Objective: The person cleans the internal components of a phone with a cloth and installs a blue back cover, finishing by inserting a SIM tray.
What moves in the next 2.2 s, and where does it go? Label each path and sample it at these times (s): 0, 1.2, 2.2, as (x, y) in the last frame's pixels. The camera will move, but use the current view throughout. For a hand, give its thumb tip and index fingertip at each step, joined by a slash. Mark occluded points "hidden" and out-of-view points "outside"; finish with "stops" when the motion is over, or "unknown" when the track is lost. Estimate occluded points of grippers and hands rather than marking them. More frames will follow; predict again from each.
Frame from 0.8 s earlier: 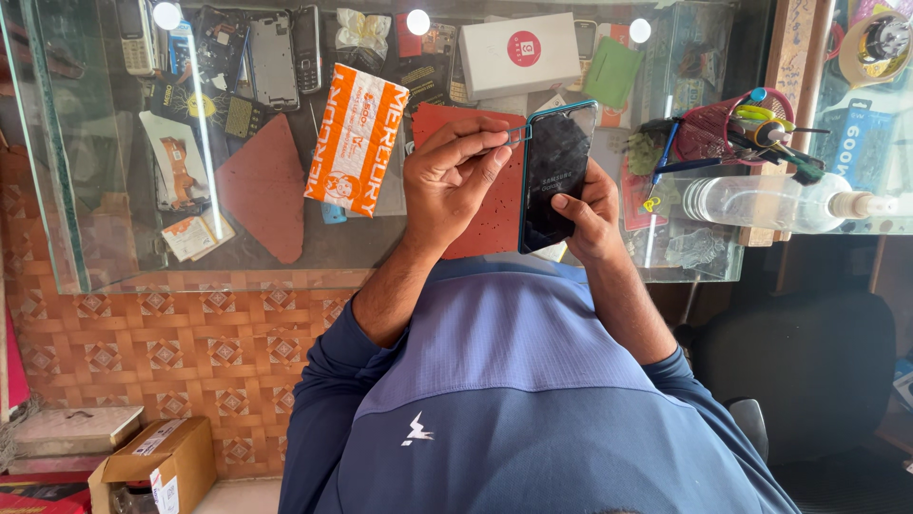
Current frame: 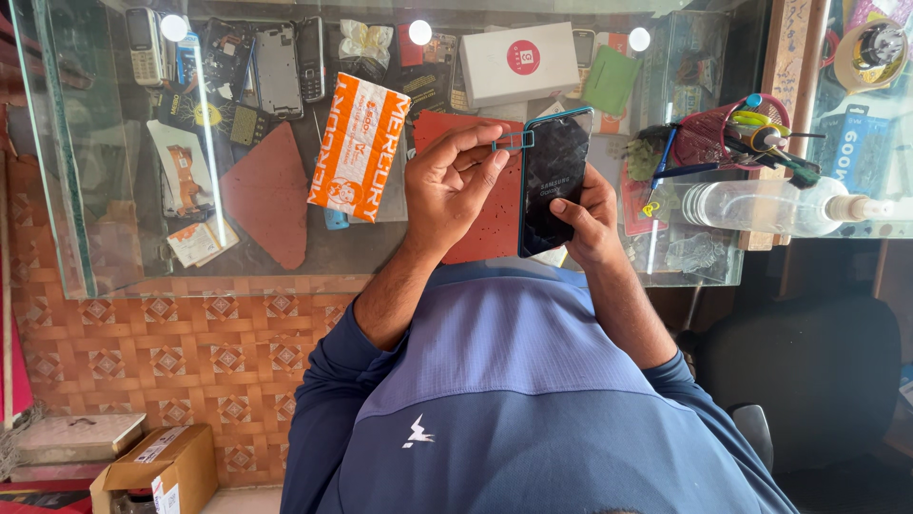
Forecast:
blue smartphone: (555, 180) (560, 181) (537, 197)
left hand: (500, 157)/(496, 131) (502, 157)/(500, 124) (507, 183)/(529, 123)
right hand: (556, 204)/(549, 169) (564, 205)/(554, 166) (552, 221)/(534, 180)

